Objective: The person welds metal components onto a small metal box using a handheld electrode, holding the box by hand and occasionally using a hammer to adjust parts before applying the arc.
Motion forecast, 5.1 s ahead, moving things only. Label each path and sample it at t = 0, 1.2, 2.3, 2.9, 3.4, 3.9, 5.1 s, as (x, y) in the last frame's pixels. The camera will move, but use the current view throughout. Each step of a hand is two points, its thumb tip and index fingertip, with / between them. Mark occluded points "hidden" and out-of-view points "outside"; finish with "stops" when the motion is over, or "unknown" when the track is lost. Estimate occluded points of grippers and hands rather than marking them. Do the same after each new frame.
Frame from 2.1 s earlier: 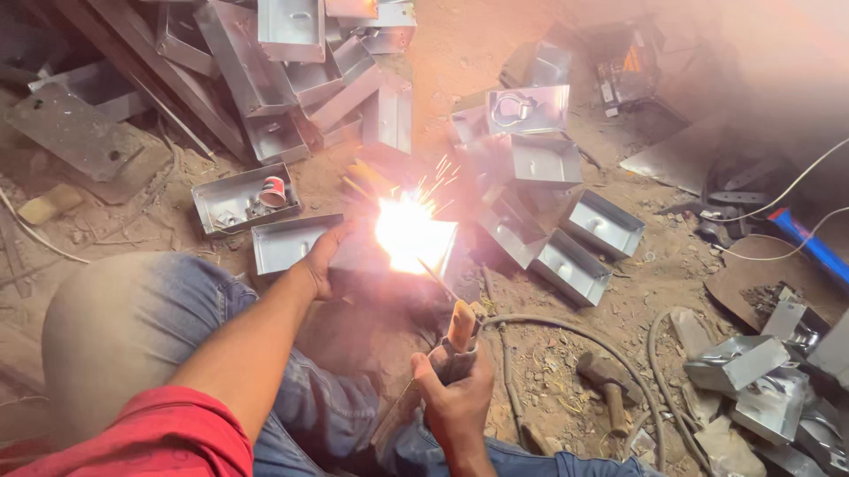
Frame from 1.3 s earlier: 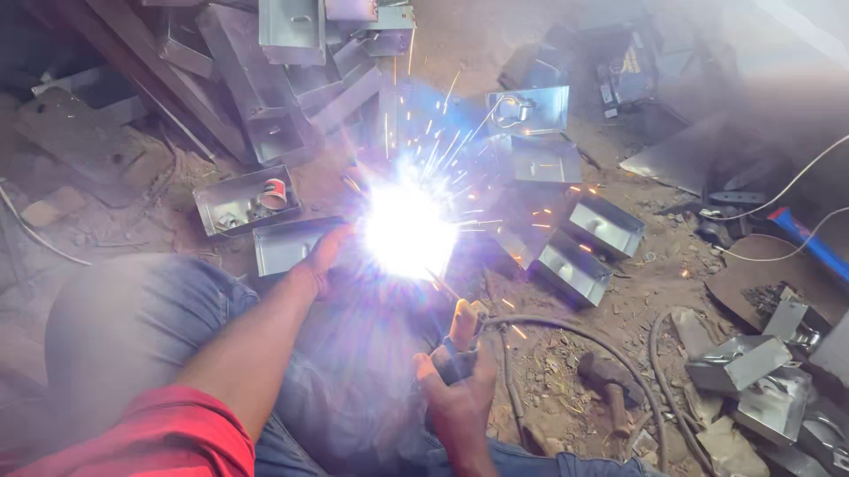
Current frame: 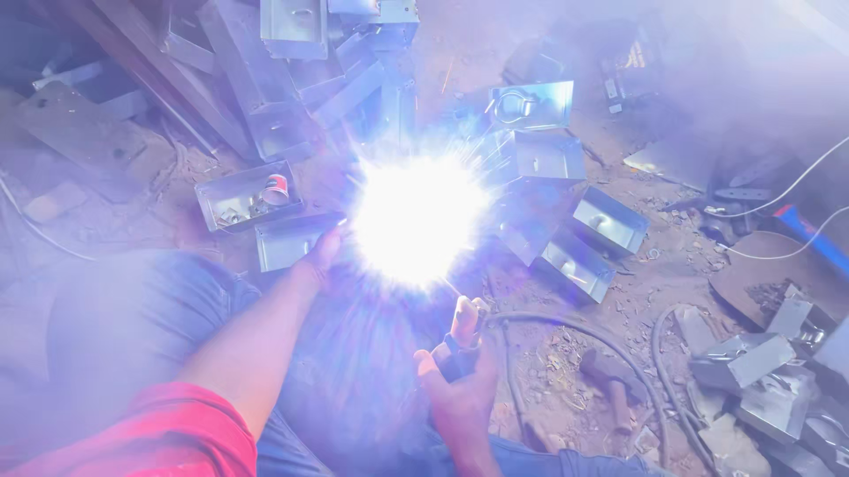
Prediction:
galvanized metal box with welded lug: hidden (395, 250) (439, 242) (441, 242) hidden hidden (438, 243)
welding electrode holder with rod: (462, 339) (483, 338) (503, 347) (490, 342) (487, 337) hidden (513, 343)
left hand: (355, 221)/(371, 239) (356, 213)/(383, 237) (384, 207)/(406, 222) (383, 207)/(403, 221) (382, 205)/(409, 211) (383, 207)/(406, 217) (398, 210)/(416, 221)
right hand: (421, 356)/(459, 309) (438, 344)/(460, 342) (461, 349)/(483, 352) (447, 343)/(469, 343) (445, 342)/(487, 303) (459, 343)/(486, 338) (469, 341)/(492, 347)

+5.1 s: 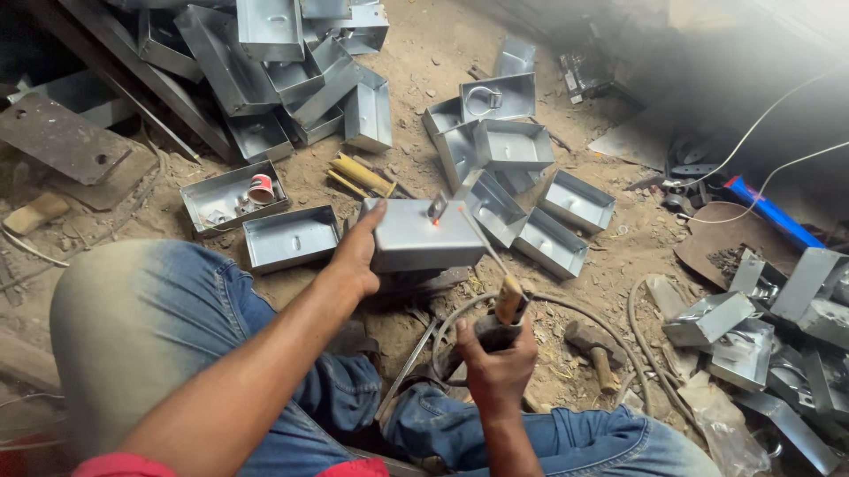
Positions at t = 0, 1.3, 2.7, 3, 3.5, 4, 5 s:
welding electrode holder with rod: (504, 321) (490, 343) (491, 343) (518, 347) (540, 344) (539, 342) (523, 342)
left hand: (383, 205)/(401, 216) (402, 248)/(390, 199) (407, 247)/(401, 209) (404, 251)/(392, 211) (406, 248)/(395, 199) (405, 243)/(392, 199) (375, 194)/(379, 198)
right hand: (462, 322)/(485, 326) (451, 354)/(470, 346) (452, 354)/(472, 349) (480, 359)/(499, 352) (495, 343)/(518, 344) (494, 343)/(517, 346) (479, 341)/(503, 343)

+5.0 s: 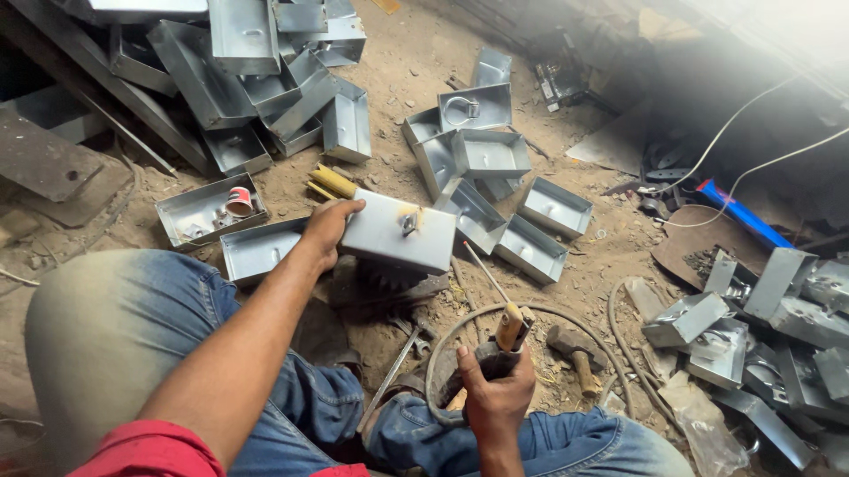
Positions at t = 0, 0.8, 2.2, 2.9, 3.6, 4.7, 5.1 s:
welding electrode holder with rod: (505, 348) (467, 312) (476, 320) (483, 315) (541, 315) (551, 304) (541, 308)
left hand: (359, 203)/(364, 207) (436, 371)/(430, 354) (435, 368)/(426, 351) (439, 365)/(437, 349) (384, 342)/(395, 303) (197, 235)/(203, 237) (197, 232)/(199, 236)
right hand: (463, 348)/(486, 349) (430, 317)/(450, 315) (436, 321)/(465, 310) (435, 337)/(466, 334) (489, 324)/(513, 328) (494, 321)/(516, 317) (491, 318)/(516, 311)

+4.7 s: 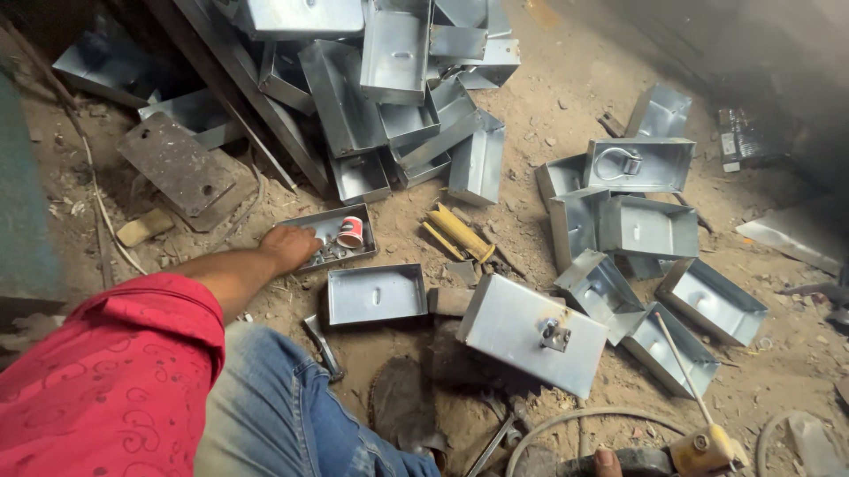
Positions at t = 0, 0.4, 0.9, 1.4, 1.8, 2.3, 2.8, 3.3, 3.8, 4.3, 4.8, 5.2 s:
welding electrode holder with rod: (683, 457) (673, 466) outside outside outside outside outside outside outside outside (562, 474) (561, 475)
small metal tab with hole: hidden hidden hidden (413, 210) (487, 361) (471, 345) (465, 331) (472, 334) (477, 340) stops
left hand: (305, 248)/(309, 249) (305, 245)/(307, 247) (305, 258)/(310, 246) (403, 208)/(406, 195) (485, 339)/(489, 337) (461, 335)/(463, 332) (461, 342)/(455, 331) (466, 343)/(464, 340) stops
right hand: (598, 447)/(629, 451) (600, 450)/(634, 453) (603, 470)/outside (592, 475)/outside outside outside outside outside outside outside/(549, 476) outside outside

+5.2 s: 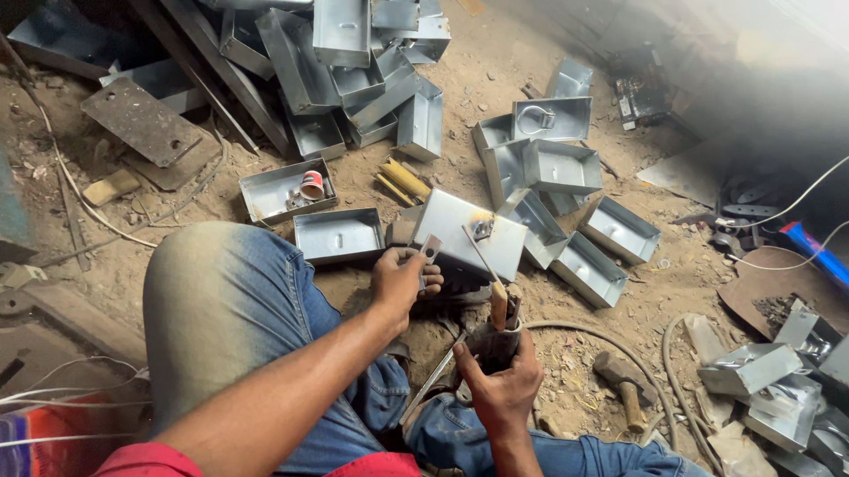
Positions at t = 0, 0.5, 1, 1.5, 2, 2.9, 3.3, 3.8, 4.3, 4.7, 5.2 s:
welding electrode holder with rod: (500, 326) (501, 327) (502, 326) (501, 327) (499, 326) (481, 314) (484, 314) (488, 315) (500, 320) stops
right hand: (459, 344)/(486, 337) (459, 344)/(486, 335) (460, 344)/(487, 335) (459, 345)/(485, 337) (456, 346)/(481, 337) (443, 339)/(471, 326) (441, 341)/(480, 306) (449, 339)/(475, 332) (459, 340)/(483, 333) stops

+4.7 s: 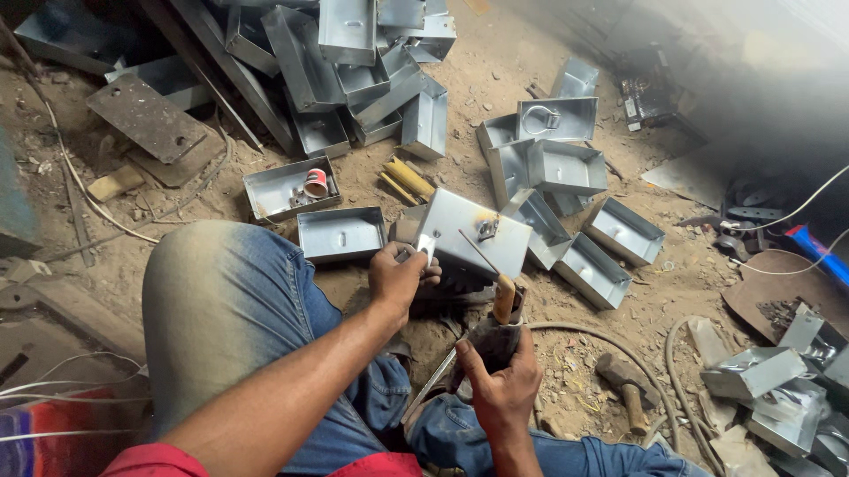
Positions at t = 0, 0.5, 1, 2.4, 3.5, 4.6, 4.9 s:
welding electrode holder with rod: (503, 319) (504, 320) (503, 320) (493, 314) stops
left hand: (424, 254)/(420, 255) (429, 255)/(423, 244) (442, 258)/(428, 251) (425, 256)/(426, 262) stops
right hand: (461, 340)/(485, 335) (461, 340)/(485, 335) (461, 341)/(485, 333) (455, 336)/(480, 328) (448, 331)/(472, 322) (452, 332)/(479, 318) (453, 335)/(476, 324)

